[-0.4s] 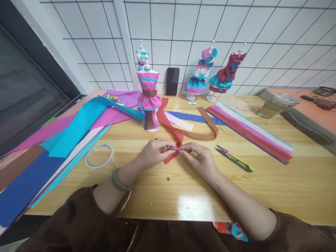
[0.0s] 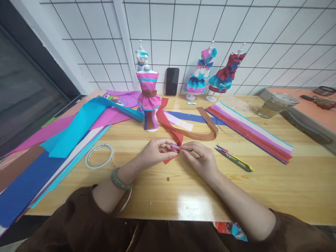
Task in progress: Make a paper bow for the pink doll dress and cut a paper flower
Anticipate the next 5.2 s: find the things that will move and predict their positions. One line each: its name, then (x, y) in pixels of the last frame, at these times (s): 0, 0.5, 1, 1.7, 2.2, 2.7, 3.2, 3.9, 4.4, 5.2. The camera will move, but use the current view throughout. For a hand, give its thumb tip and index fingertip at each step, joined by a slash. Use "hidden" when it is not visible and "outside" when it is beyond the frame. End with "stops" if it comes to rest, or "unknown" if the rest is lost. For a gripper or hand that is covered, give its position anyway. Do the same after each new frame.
left hand: (177, 155)/(177, 146) (176, 154)/(177, 149) (175, 152)/(175, 151) (175, 153)/(176, 149) (176, 153)/(176, 145) (177, 154)/(177, 145) (177, 155)/(181, 154) (176, 150)/(175, 149) (178, 153)/(176, 147) (177, 153)/(177, 147)
right hand: (184, 151)/(179, 150) (184, 155)/(178, 153) (183, 156)/(175, 153) (180, 151)/(179, 141) (184, 147)/(183, 139) (182, 149)/(180, 143) (181, 152)/(178, 145) (179, 154)/(177, 144) (181, 151)/(177, 149) (181, 151)/(176, 150)

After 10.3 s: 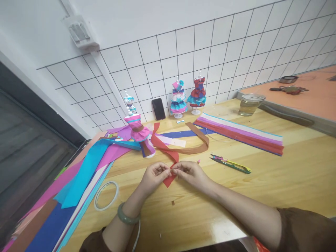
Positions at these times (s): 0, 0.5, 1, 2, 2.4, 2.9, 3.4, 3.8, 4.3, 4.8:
left hand: (171, 171)/(169, 171) (172, 172)/(170, 172) (172, 172)/(170, 171) (172, 172)/(171, 172) (172, 173)/(171, 173) (170, 170)/(167, 165) (173, 173)/(172, 167) (171, 171)/(171, 171) (172, 171)/(171, 170) (171, 171)/(169, 165)

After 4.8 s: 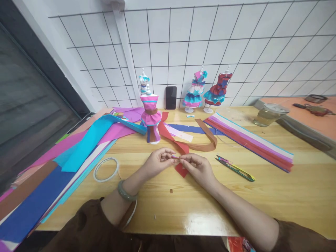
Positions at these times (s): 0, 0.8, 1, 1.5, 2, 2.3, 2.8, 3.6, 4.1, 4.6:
small pink, blue and brown paper bow piece: (176, 158) (177, 159) (170, 150) (126, 125) (115, 122) (133, 126) (126, 121) (71, 148) (72, 198) (189, 231)
white tape roll: (106, 169) (106, 169) (106, 169) (106, 169) (125, 172) (146, 175) (158, 181) (166, 192) (179, 189) (272, 176)
left hand: (176, 161)/(175, 155) (175, 160)/(177, 161) (170, 151)/(169, 152) (123, 127)/(125, 130) (113, 124)/(114, 126) (130, 129)/(131, 130) (126, 120)/(128, 122) (69, 149)/(71, 146) (71, 201)/(74, 197) (188, 232)/(190, 231)
right hand: (181, 161)/(180, 160) (179, 162)/(178, 158) (181, 162)/(180, 157) (141, 177)/(131, 172) (130, 173)/(133, 173) (150, 187)/(153, 188) (161, 197)/(161, 197) (173, 214)/(170, 211) (198, 229)/(193, 218) (276, 199)/(268, 190)

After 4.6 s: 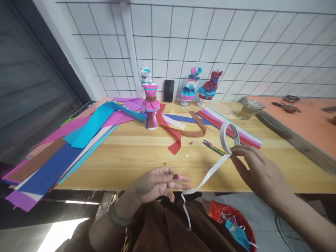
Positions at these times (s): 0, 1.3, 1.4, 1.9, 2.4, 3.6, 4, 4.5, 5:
small pink, blue and brown paper bow piece: (175, 177) (180, 143) (179, 143) (180, 143) (180, 143) (156, 126) (178, 142) (182, 151) (174, 137)
white tape roll: (230, 139) (214, 135) stops
yellow and black thread snips: (214, 148) (211, 142) (211, 142) (208, 159) (193, 163) (188, 163) (190, 150) (186, 152) (201, 147)
left hand: (174, 177)/(176, 178) (179, 142)/(178, 145) (178, 142)/(177, 146) (179, 143)/(178, 145) (178, 143)/(177, 145) (157, 128)/(157, 128) (177, 143)/(177, 144) (180, 150)/(181, 153) (172, 138)/(173, 138)
right hand: (234, 158)/(231, 154) (219, 152)/(214, 147) (222, 154)/(214, 146) (213, 163)/(209, 170) (192, 157)/(187, 165) (187, 156)/(181, 163) (190, 151)/(184, 151) (187, 149)/(183, 143) (201, 149)/(196, 148)

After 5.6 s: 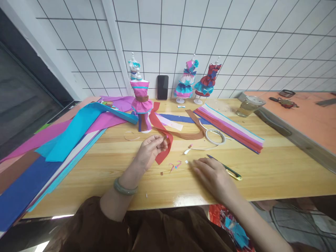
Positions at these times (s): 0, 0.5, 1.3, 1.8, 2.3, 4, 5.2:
small pink, blue and brown paper bow piece: (164, 139) (162, 136) (161, 136) (169, 198) (168, 195) (172, 146) (170, 146)
left hand: (162, 140)/(163, 140) (159, 137)/(161, 137) (159, 137)/(160, 138) (164, 195)/(169, 192) (160, 192)/(167, 189) (171, 148)/(170, 149) (170, 150)/(174, 141)
right hand: (197, 169)/(193, 162) (176, 168)/(170, 168) (190, 145)/(185, 143) (143, 138)/(138, 139) (132, 143)/(131, 144) (230, 245)/outside (177, 152)/(170, 147)

